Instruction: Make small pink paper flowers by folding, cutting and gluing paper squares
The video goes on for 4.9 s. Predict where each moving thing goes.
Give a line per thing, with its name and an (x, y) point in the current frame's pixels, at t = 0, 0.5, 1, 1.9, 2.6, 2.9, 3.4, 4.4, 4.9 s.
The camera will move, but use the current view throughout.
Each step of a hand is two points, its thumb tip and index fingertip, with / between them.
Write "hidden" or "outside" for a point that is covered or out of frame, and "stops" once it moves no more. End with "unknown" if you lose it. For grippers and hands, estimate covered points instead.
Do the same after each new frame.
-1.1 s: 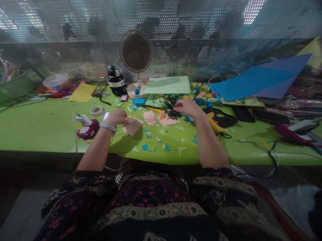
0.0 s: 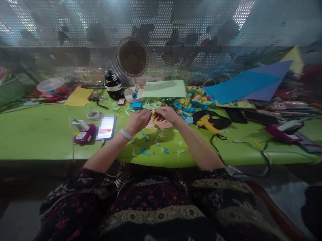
small pink paper square: hidden hidden hidden (149, 119) (136, 105) (129, 103) (136, 106) (145, 112) (147, 112)
small dark-handled scissors: (168, 116) (168, 116) (168, 116) (168, 116) (168, 116) (168, 116) (169, 117) (156, 111) (149, 121)
left hand: (151, 114)/(150, 115) (151, 118)/(152, 117) (150, 119)/(151, 118) (148, 113)/(149, 115) (138, 103)/(136, 108) (132, 101)/(131, 106) (138, 105)/(136, 109) (147, 111)/(147, 110) (149, 110)/(148, 111)
right hand: (151, 108)/(155, 116) (149, 114)/(154, 118) (147, 116)/(153, 120) (151, 120)/(155, 120) (156, 108)/(159, 109) (159, 101)/(158, 101) (170, 119)/(170, 117) (156, 107)/(157, 107) (149, 120)/(150, 118)

